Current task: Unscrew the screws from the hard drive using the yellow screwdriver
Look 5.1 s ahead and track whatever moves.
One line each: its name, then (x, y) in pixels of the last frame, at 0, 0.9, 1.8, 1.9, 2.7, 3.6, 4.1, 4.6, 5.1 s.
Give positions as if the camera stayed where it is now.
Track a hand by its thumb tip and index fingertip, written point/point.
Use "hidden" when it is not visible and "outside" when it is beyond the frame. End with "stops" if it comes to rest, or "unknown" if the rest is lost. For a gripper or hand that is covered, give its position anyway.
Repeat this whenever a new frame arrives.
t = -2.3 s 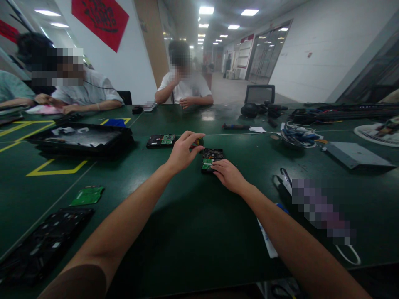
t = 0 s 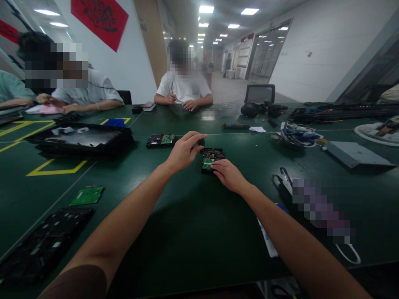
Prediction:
left hand: (201, 146)/(208, 136) (205, 140)/(205, 139) (206, 133)/(207, 135) stops

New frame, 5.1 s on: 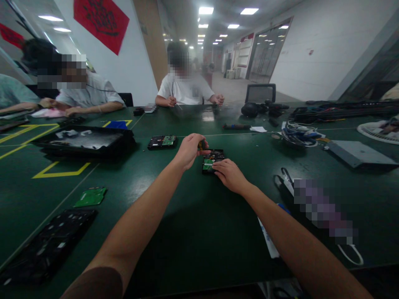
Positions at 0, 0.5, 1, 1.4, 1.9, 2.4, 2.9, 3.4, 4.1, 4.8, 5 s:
yellow and black screwdriver: (202, 145) (207, 144) (210, 145) (210, 144) (206, 143) (208, 145) (208, 144) (207, 145) stops

